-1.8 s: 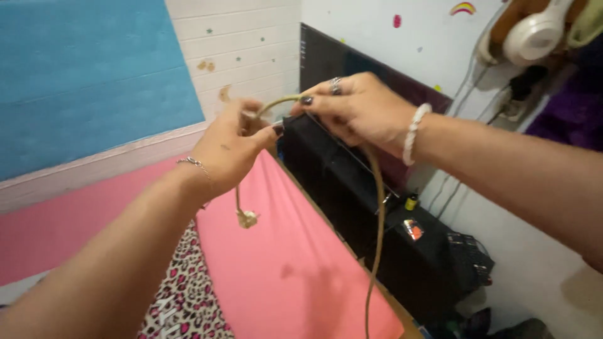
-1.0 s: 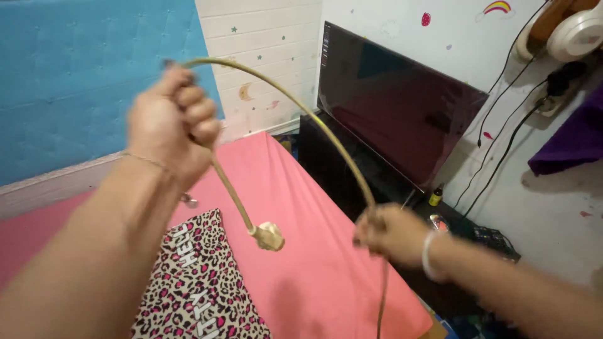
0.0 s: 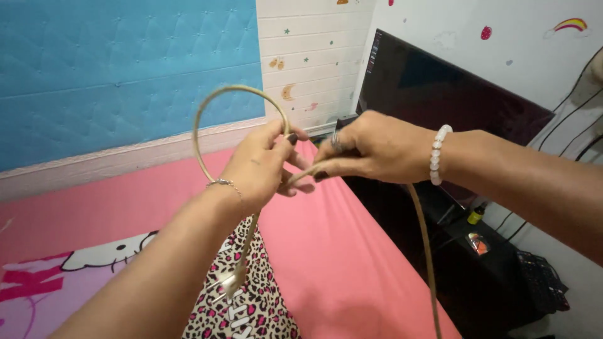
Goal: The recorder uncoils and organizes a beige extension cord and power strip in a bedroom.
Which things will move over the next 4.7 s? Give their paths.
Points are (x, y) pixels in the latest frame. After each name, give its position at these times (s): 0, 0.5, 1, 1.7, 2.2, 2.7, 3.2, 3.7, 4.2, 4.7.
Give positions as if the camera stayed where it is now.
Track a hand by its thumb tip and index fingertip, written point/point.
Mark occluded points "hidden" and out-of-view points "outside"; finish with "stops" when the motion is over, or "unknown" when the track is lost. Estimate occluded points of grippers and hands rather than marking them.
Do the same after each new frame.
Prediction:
beige power strip with extension cord: (287, 174) (319, 153) (332, 157) (317, 144) (307, 172) (244, 141) (259, 199) (304, 171) (236, 185) (230, 202)
left hand: (289, 138)/(304, 139) (339, 137)/(324, 182) (295, 147)/(302, 164) (263, 107)/(267, 119) (263, 135)/(268, 151) (175, 112)/(188, 119) (245, 138)/(260, 152) (293, 150)/(298, 182) (219, 137)/(226, 171) (202, 143)/(232, 180)
right hand: (324, 179)/(309, 175) (338, 144)/(317, 107) (373, 102)/(361, 122) (386, 210)/(381, 206) (391, 179)/(382, 182) (334, 238)/(325, 230) (301, 222)/(299, 223) (304, 180)/(311, 160) (335, 230)/(333, 245) (341, 152)/(341, 172)

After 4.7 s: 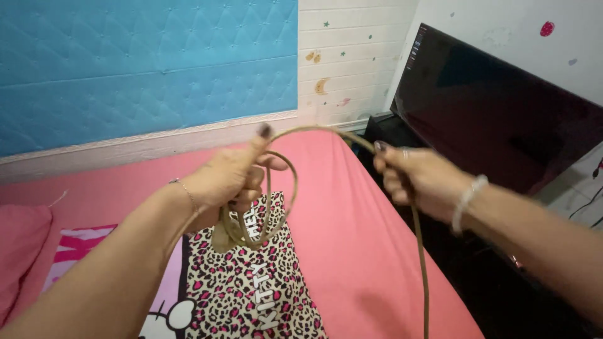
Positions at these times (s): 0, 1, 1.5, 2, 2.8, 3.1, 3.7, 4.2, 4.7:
beige power strip with extension cord: (273, 188) (235, 157) (236, 151) (287, 191) (287, 203) (291, 187) (224, 150) (202, 157) (269, 164)
left hand: (256, 129)/(278, 168) (184, 87)/(203, 96) (250, 114)/(264, 124) (313, 123)/(323, 174) (268, 147)/(281, 161) (277, 124)/(270, 155) (167, 88)/(178, 111) (149, 90)/(176, 116) (251, 115)/(280, 162)
right hand: (385, 151)/(383, 171) (345, 252)/(333, 258) (306, 208)/(287, 204) (312, 152)/(308, 128) (302, 143)/(311, 169) (272, 117)/(294, 139) (325, 267)/(324, 260) (313, 238)/(296, 236) (285, 209)/(300, 213)

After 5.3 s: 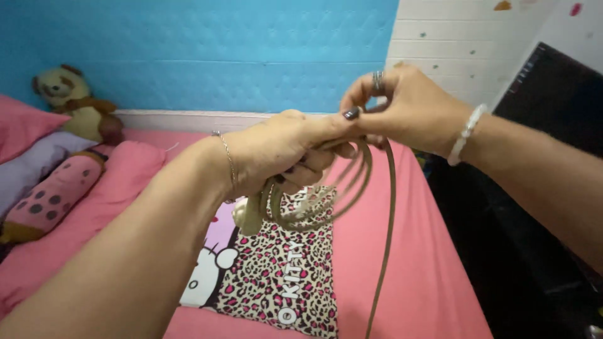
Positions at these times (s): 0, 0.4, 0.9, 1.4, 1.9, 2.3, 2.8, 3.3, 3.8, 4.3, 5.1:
beige power strip with extension cord: (316, 188) (300, 206) (107, 113) outside outside outside outside outside outside outside outside
left hand: (347, 113)/(340, 159) (320, 114)/(311, 159) outside/(27, 56) outside outside outside outside outside outside outside outside
right hand: (346, 126)/(351, 116) (327, 131)/(300, 147) (242, 269)/(246, 262) (117, 302)/(120, 299) outside outside outside outside outside outside outside

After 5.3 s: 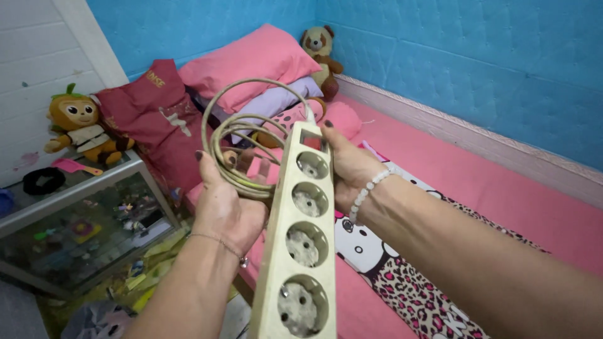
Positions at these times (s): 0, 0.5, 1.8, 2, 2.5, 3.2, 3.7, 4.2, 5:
beige power strip with extension cord: (287, 193) (306, 213) (327, 187) (331, 187) (336, 203) (306, 174) (314, 133) (298, 153) (286, 145)
left hand: (199, 149)/(229, 155) (253, 173)/(292, 179) (211, 129)/(245, 143) (188, 106)/(254, 125) (240, 139)/(250, 140) (238, 106)/(247, 120) (256, 75)/(267, 91) (265, 69)/(269, 86) (252, 61)/(253, 74)
right hand: (319, 124)/(296, 139) (327, 141)/(310, 160) (365, 159)/(351, 177) (348, 177)/(341, 171) (350, 185)/(346, 202) (344, 196)/(339, 190) (295, 215)/(274, 186) (309, 204)/(295, 207) (376, 184)/(373, 161)

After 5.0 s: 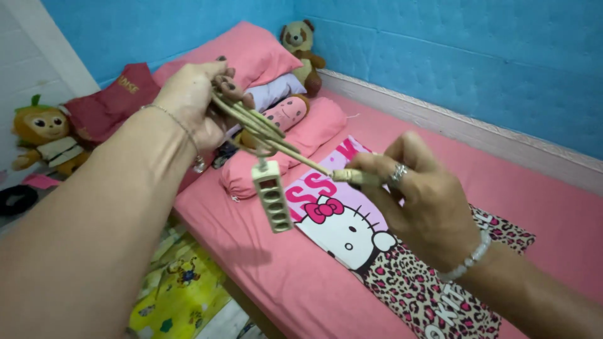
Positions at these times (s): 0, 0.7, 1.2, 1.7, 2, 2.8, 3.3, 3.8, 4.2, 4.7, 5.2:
beige power strip with extension cord: (264, 146) (280, 165) (299, 154) (294, 141) (296, 129) (298, 136) (303, 143) (299, 137) (283, 141) (279, 145) (291, 155)
left hand: (224, 62)/(226, 76) (313, 88)/(296, 136) (325, 54)/(327, 117) (304, 111)/(294, 95) (282, 94)/(282, 81) (262, 82)/(250, 87) (266, 88)/(284, 98) (267, 67)/(272, 81) (273, 33)/(282, 62) (273, 56)/(270, 69) (264, 82)/(274, 94)
right hand: (355, 180)/(350, 158) (306, 164)/(295, 145) (306, 143)/(345, 74) (311, 107)/(318, 103) (311, 164)/(320, 120) (325, 131)/(314, 138) (323, 141)/(333, 140) (279, 175)/(290, 118) (294, 171)/(277, 144) (255, 176)/(267, 117) (307, 133)/(314, 135)

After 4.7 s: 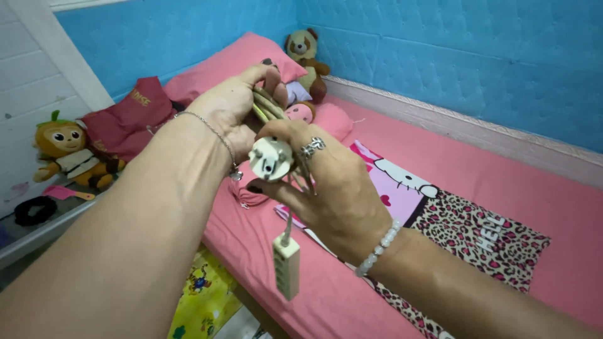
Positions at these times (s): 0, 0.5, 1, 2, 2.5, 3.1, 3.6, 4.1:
beige power strip with extension cord: (281, 155) (293, 164) (326, 170) (415, 92) (364, 103) (326, 101) (311, 89) (299, 79)
left hand: (273, 68)/(271, 81) (265, 94)/(275, 105) (288, 136)/(277, 128) (286, 224)/(284, 239) (364, 112)/(334, 128) (304, 77)/(299, 89) (279, 18)/(279, 34) (249, 2)/(247, 19)
right hand: (258, 187)/(268, 130) (308, 143)/(315, 145) (383, 99)/(361, 113) (530, 25)/(485, 49) (460, 57)/(432, 65) (364, 145)/(369, 121) (408, 144)/(387, 150) (351, 168)/(305, 200)

